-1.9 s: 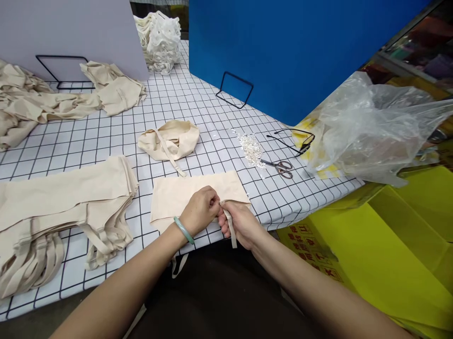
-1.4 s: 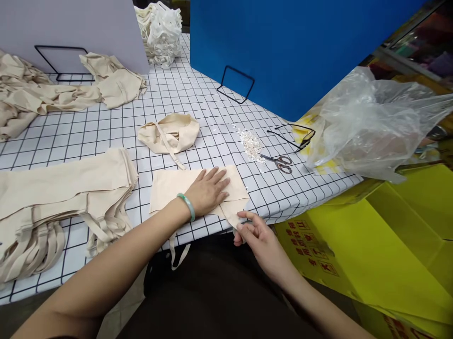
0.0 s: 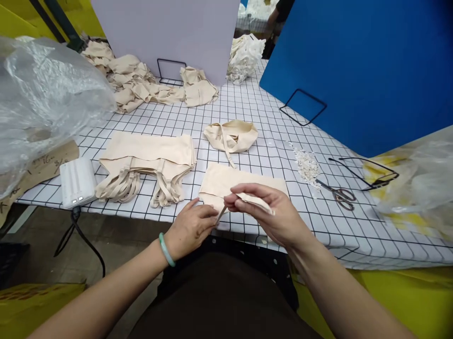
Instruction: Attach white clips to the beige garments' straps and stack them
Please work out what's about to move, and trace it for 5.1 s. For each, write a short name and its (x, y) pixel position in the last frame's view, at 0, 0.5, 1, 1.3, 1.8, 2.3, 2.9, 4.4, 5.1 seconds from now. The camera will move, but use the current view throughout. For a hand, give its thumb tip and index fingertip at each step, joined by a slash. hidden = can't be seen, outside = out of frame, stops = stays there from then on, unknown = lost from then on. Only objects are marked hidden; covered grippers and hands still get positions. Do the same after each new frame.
beige strapped garment: (242, 188) (246, 190) (246, 193) (247, 191) (246, 189) (245, 187) (250, 191) (251, 179) (142, 158)
left hand: (214, 224)/(221, 225) (211, 210)/(218, 202) (221, 207)/(219, 214) (222, 198)/(230, 200) (224, 188)/(228, 195) (224, 188)/(228, 194) unknown
right hand: (237, 201)/(231, 193) (223, 178)/(216, 186) (220, 213)/(214, 220) (232, 202)/(231, 212) (225, 195)/(223, 200) (231, 193)/(228, 197) (244, 247)/(228, 237) (329, 152)/(326, 144) (177, 138)/(181, 139)

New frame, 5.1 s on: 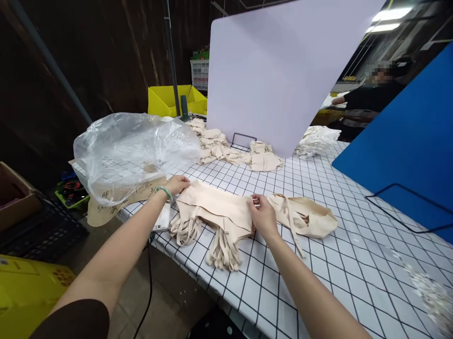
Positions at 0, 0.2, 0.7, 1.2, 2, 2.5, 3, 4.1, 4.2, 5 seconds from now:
beige strapped garment: (216, 206) (218, 202) (219, 200) stops
beige strapped garment: (303, 215) (303, 215) (303, 215) (309, 225) (365, 288) outside (362, 302) outside outside (360, 305)
left hand: (195, 183)/(190, 184) (194, 181)/(191, 181) (206, 193)/(204, 181) (288, 212)/(288, 201) (346, 301)/(370, 297) outside (340, 319)/(322, 311) unknown
right hand: (248, 197)/(249, 197) (252, 198)/(253, 193) (237, 203)/(240, 194) (330, 256)/(332, 261) (426, 313)/(442, 318) outside (428, 300)/(422, 282) unknown

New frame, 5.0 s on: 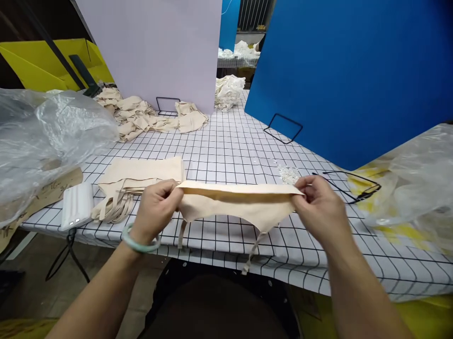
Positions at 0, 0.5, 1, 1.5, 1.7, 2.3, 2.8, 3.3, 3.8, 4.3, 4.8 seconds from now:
beige strapped garment: (237, 203) (231, 202) (232, 211) (235, 210) (235, 208) (232, 210) (231, 208) (229, 206) (231, 206) (229, 204) (228, 203)
left hand: (186, 192)/(179, 206) (194, 205)/(192, 211) (198, 192)/(195, 192) (207, 204)/(208, 190) (230, 217)/(240, 205) (264, 256)/(272, 253) (265, 255)/(270, 258) (264, 220)/(256, 225) (258, 244)/(255, 247) (243, 212)/(247, 217) (245, 211)/(247, 216)
right hand: (289, 196)/(289, 189) (269, 210)/(267, 202) (269, 197)/(271, 196) (272, 194)/(275, 195) (267, 251)/(267, 262) (296, 293)/(285, 273) (307, 203)/(296, 205) (260, 226)/(256, 239) (258, 245)/(255, 258) (253, 221)/(250, 229) (253, 215)/(250, 219)

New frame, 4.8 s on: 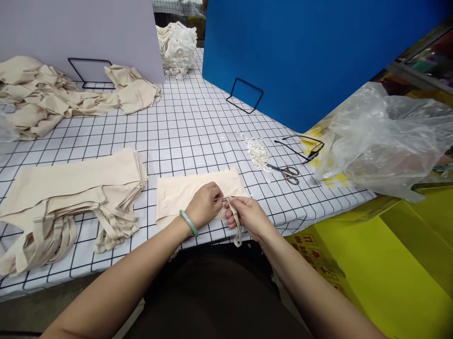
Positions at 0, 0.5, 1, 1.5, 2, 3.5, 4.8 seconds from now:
beige strapped garment: (200, 194) (199, 193) (200, 193) (201, 197) (203, 200) (201, 216) (195, 212)
left hand: (220, 198)/(221, 203) (218, 197)/(222, 202) (218, 197)/(223, 202) (233, 194)/(239, 184) (237, 193)/(239, 178) (178, 256)/(183, 251) (176, 236)/(177, 243)
right hand: (228, 199)/(226, 206) (222, 203)/(224, 211) (223, 200)/(225, 206) (241, 234)/(243, 221) (257, 240)/(253, 236) (195, 312)/(183, 300) (176, 243)/(178, 256)

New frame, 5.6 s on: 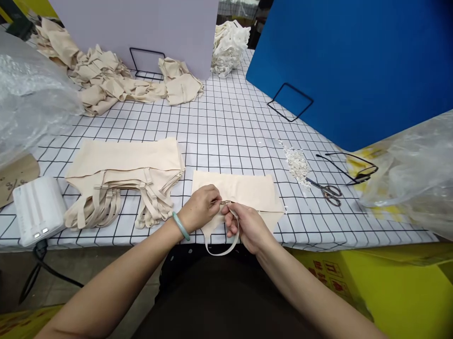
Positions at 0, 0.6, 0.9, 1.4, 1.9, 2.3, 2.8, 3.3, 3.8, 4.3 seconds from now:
beige strapped garment: (237, 197) (236, 196) (236, 197) (236, 197) (240, 201) (235, 199) (313, 215) (46, 189) (129, 169) (130, 167)
left hand: (218, 200)/(221, 205) (219, 200)/(221, 207) (218, 200)/(221, 207) (217, 200)/(222, 206) (208, 193)/(215, 193) (201, 180)/(194, 178) (159, 190)/(148, 180) outside (87, 155)/(82, 152) (108, 160)/(103, 145)
right hand: (228, 204)/(224, 210) (225, 202)/(222, 208) (226, 203)/(223, 208) (220, 207)/(218, 215) (253, 234)/(246, 227) (266, 180)/(272, 183) (415, 182)/(404, 164) (139, 133)/(157, 122) (165, 149)/(169, 142) (152, 155)/(156, 141)

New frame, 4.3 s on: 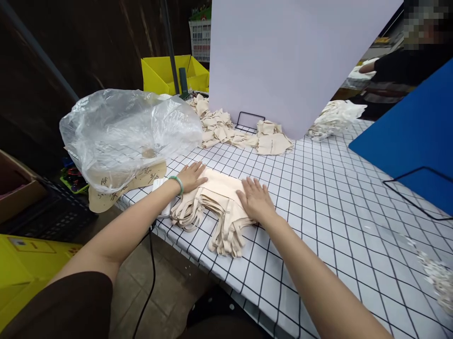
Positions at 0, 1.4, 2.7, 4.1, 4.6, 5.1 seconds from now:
beige strapped garment: (220, 188) (211, 197) stops
bunch of crumpled beige garments: (273, 141) (287, 135) (276, 175) (260, 171) (255, 175) (256, 175)
bunch of crumpled beige garments: (219, 128) (227, 121) (243, 126) (219, 142) (223, 147) hidden
left hand: (207, 177)/(206, 164) (247, 133)/(243, 132) (242, 142)/(243, 139) (217, 129)/(212, 127) (224, 144)/(219, 143) unknown
right hand: (241, 186)/(244, 175) (304, 142)/(297, 147) (278, 150)/(277, 152) (256, 130)/(257, 132) (246, 133)/(248, 133) (245, 135)/(248, 131)

